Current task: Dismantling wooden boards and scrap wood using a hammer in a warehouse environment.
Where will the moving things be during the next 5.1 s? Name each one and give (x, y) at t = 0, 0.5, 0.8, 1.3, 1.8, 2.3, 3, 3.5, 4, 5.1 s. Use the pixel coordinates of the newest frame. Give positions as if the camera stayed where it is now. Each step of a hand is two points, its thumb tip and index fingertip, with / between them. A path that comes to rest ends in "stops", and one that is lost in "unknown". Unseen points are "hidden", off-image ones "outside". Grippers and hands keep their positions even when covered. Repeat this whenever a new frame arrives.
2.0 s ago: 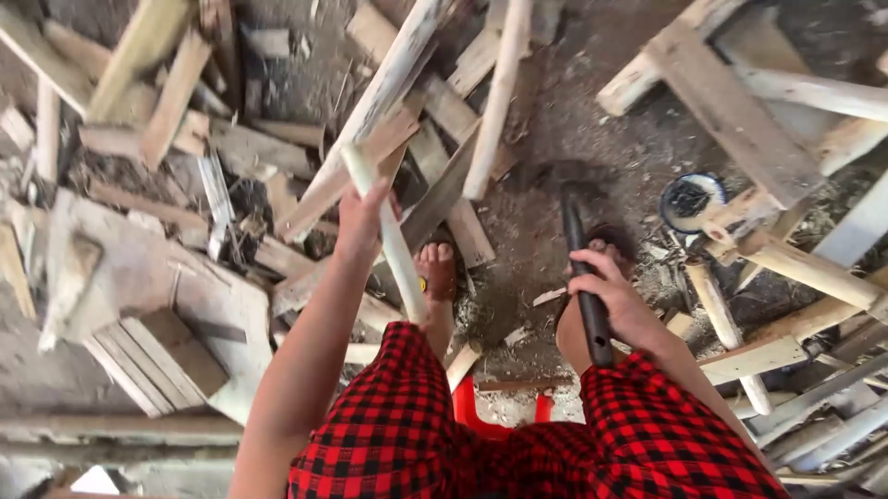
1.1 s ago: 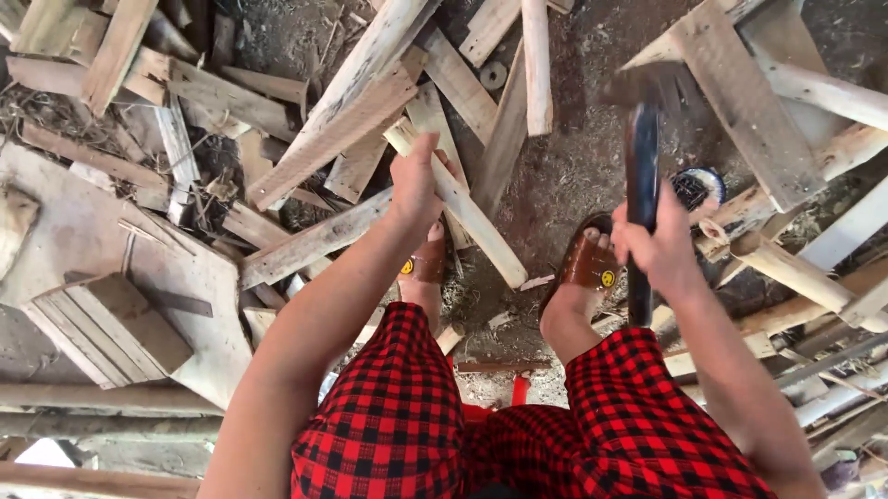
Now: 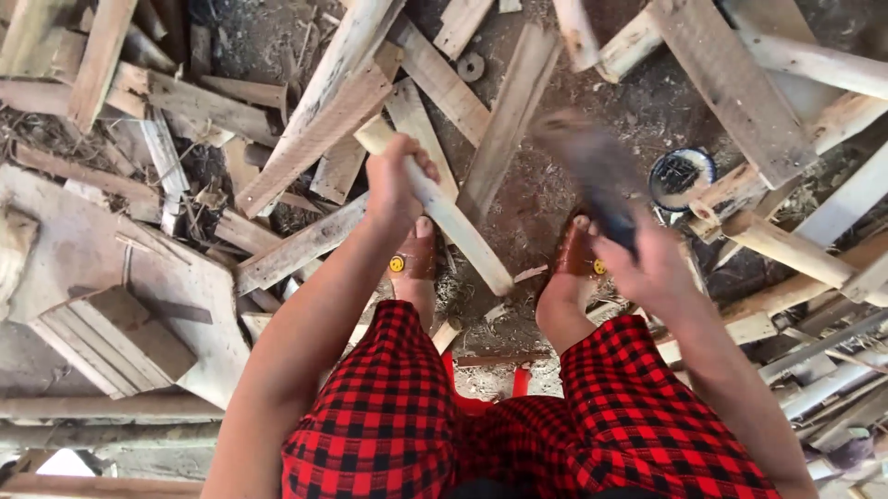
claw hammer with black handle: (599, 191) (571, 216) (504, 226) (546, 245) (707, 353) (754, 337) (630, 201) (632, 227) (647, 210) (588, 175)
pale round wooden stick: (436, 205) (419, 199) (439, 201) (428, 198) (417, 193) (414, 199) (463, 181) (491, 179) (458, 118) (430, 125)
flat brown wooden slat: (508, 122) (500, 121) (523, 97) (519, 96) (504, 110) (489, 111) (468, 78) (465, 81) (505, 159) (488, 191)
pinkish round wooden stick: (574, 30) (594, 25) stops
left hand: (419, 144)/(413, 149) (413, 149)/(410, 161) (409, 138)/(408, 154) (406, 135)/(396, 145) (401, 140)/(395, 150) (388, 142)/(382, 155) (376, 143)/(394, 160) (450, 191)/(464, 172) (466, 235)/(466, 237) (467, 236)/(460, 237)
right hand: (594, 249)/(598, 225) (573, 271)/(582, 263) (604, 308)/(607, 290) (579, 254)/(569, 246) (539, 283)/(547, 245) (572, 277)/(581, 247) (609, 241)/(607, 228) (605, 264)/(609, 257) (611, 259)/(612, 269) (492, 272)/(509, 209)

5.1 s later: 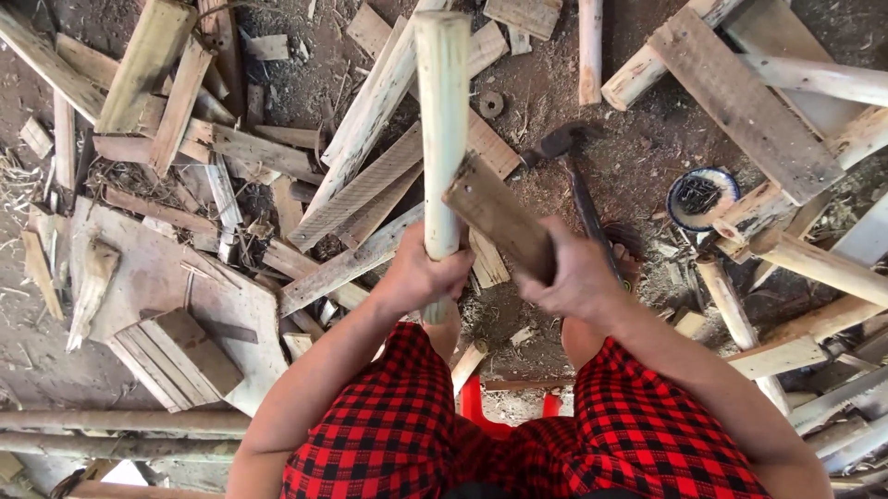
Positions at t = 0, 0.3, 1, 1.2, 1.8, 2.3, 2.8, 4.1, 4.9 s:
claw hammer with black handle: (583, 201) (583, 201) (583, 201) (583, 201) (583, 201) (584, 205) (605, 226) (612, 234) (589, 212)
pale round wooden stick: (443, 159) (474, 214) (437, 191) (446, 193) (508, 221) (447, 217) (462, 221) (477, 218) (467, 190)
flat brown wooden slat: (502, 218) (549, 221) (739, 143) (635, 152) (579, 149) (579, 149) (559, 231) (553, 208) (553, 208)
left hand: (478, 257)/(472, 259) (469, 318)/(467, 303) (443, 295)/(444, 284) (455, 281)/(453, 269) (504, 290)/(494, 278) (466, 252)/(458, 250) (481, 256)/(474, 257) (482, 271)/(477, 260) (472, 267)/(479, 235)
right hand: (508, 294)/(523, 234) (583, 249)/(599, 188) (685, 196)/(726, 170) (602, 222)/(651, 175) (526, 227)/(534, 238) (584, 243)/(597, 204) (583, 264)/(587, 241) (574, 264)/(585, 243) (586, 245)/(597, 211)

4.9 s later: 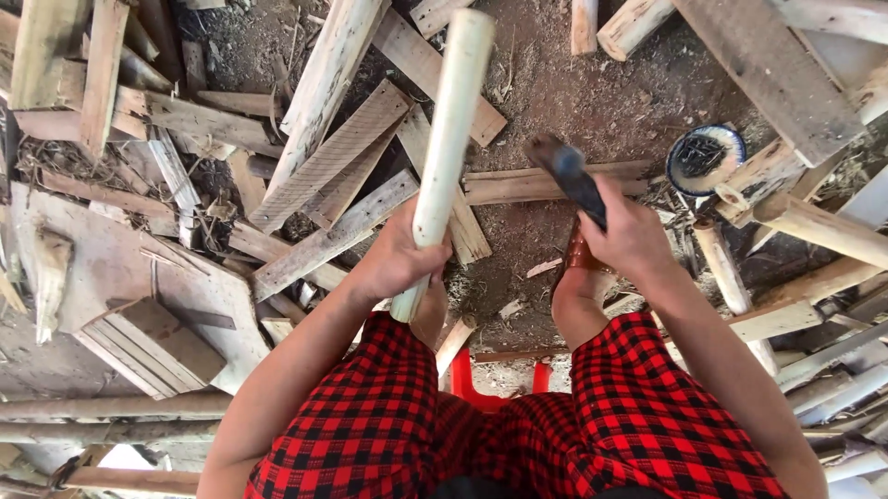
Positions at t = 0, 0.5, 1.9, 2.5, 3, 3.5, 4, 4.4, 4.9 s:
claw hammer with black handle: (576, 183) (558, 195) (604, 228) (593, 218) (607, 208) (598, 206) (575, 169) (595, 184) (612, 214)
pale round wooden stick: (441, 166) (432, 155) (466, 225) (472, 199) (482, 178) (446, 148) (503, 77) (522, 98) (543, 127)
left hand: (449, 252)/(457, 216) (450, 261)/(452, 253) (431, 272)/(464, 270) (480, 257)/(475, 240) (448, 264)/(465, 184) (413, 233)/(404, 139) (529, 13)/(493, 52) (559, 28)/outside (559, 52)/(532, 70)
right hand: (572, 218)/(584, 180) (563, 225)/(572, 185) (592, 241)/(590, 234) (568, 226)/(557, 194) (588, 210)/(577, 196) (573, 207)/(570, 175) (569, 206)/(575, 164) (583, 221)/(599, 170) (602, 242)/(618, 190)

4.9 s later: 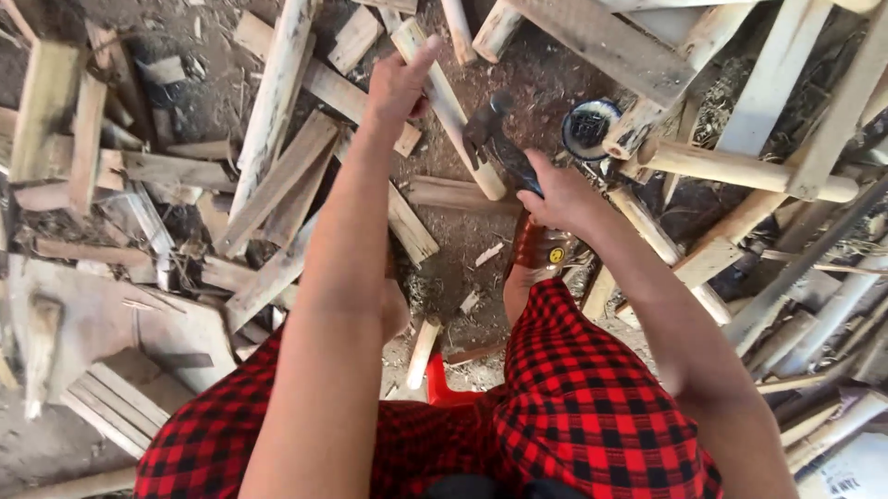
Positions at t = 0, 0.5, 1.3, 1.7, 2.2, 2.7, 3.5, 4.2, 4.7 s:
claw hammer with black handle: (519, 166) (528, 187) (490, 218) (483, 202) (469, 171) (480, 96) (580, 135) (553, 189) (495, 196)
pale round wooden stick: (448, 108) (453, 145) (472, 157) (471, 163) (476, 162) (467, 157) (455, 137) stops
left hand: (438, 41)/(431, 68) (449, 139)/(420, 110) (463, 94)/(453, 60) (466, 93)/(464, 65) (467, 94)/(461, 64) (446, 93)/(445, 68) (530, 217)/(530, 226) (457, 150)/(451, 137) (462, 152)/(461, 116)
right hand: (521, 196)/(528, 153) (525, 199)/(532, 171) (508, 283)/(501, 256) (472, 243)/(487, 251) (489, 245)/(497, 249) (536, 62)/(524, 53) (626, 139)/(646, 146) (605, 236)/(563, 219) (504, 200)/(497, 210)

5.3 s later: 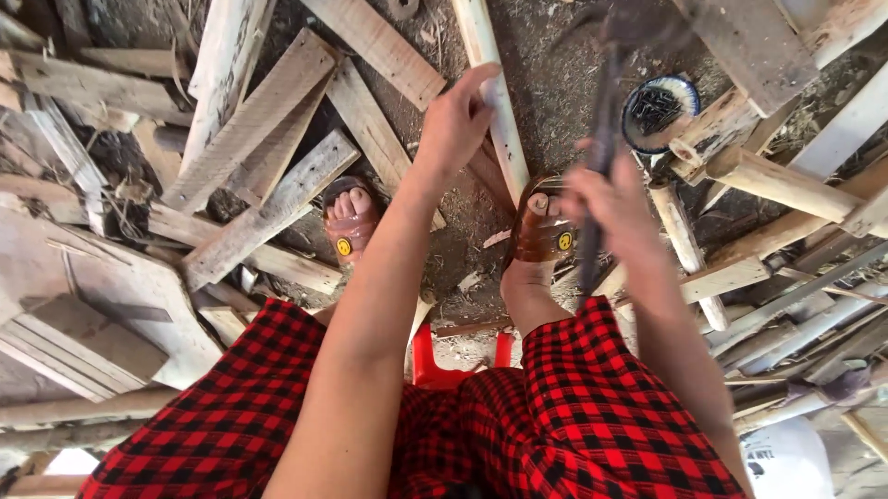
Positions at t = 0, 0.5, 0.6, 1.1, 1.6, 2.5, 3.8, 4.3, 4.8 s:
claw hammer with black handle: (602, 139) (561, 173) (563, 166) (555, 186) (561, 224) (538, 233) (621, 80) (663, 175) (713, 187)
pale round wooden stick: (494, 97) (510, 97) (512, 95) (517, 97) (516, 91) (512, 101) (508, 81) stops
left hand: (487, 109)/(498, 71) (502, 82)/(522, 64) (503, 82)/(523, 65) (514, 75)/(532, 65) (509, 90)/(534, 66) (507, 79)/(530, 61) (490, 117)/(507, 96) (515, 174)/(517, 166) (531, 167)/(537, 157)
right hand: (561, 176)/(570, 151) (566, 230)/(583, 180) (565, 230)/(583, 181) (558, 250)/(571, 184) (596, 301)/(575, 277) (512, 309)/(528, 305) (679, 45)/(690, 70) (691, 184)/(688, 197) (758, 201)/(753, 213)

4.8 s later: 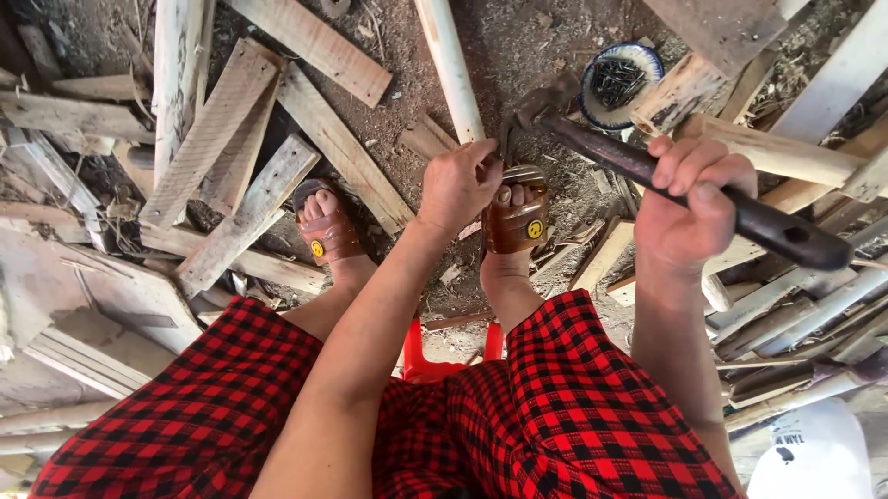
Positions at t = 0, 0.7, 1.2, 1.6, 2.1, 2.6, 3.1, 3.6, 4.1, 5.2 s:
claw hammer with black handle: (652, 169) (610, 196) (574, 227) (563, 226) (516, 212) (535, 195) (639, 167) (710, 225) (606, 194) (539, 149)
pale round wooden stick: (450, 72) (450, 72) (453, 77) outside (209, 107) stops
flat brown wooden slat: (430, 141) (430, 141) (430, 141) (430, 141) (430, 141) (430, 141) (461, 146) (410, 102) (434, 161) (423, 167)
left hand: (492, 159)/(497, 148) (467, 118)/(481, 131) (464, 81)/(418, 52) (288, 10)/outside (412, 136)/(404, 122) (426, 135)/(417, 143) (488, 135)/(431, 119) (432, 96)/(418, 24) (461, 180)/(443, 126) (458, 167)/(429, 124)
right hand: (698, 182)/(695, 195) (622, 224)/(627, 236) (558, 240)/(566, 228) (582, 230)/(564, 213) (491, 182)/(479, 126) (518, 178)/(509, 115) (589, 198)/(693, 121) (617, 200)/(628, 159) (576, 214)/(577, 172) (514, 147)/(545, 91)

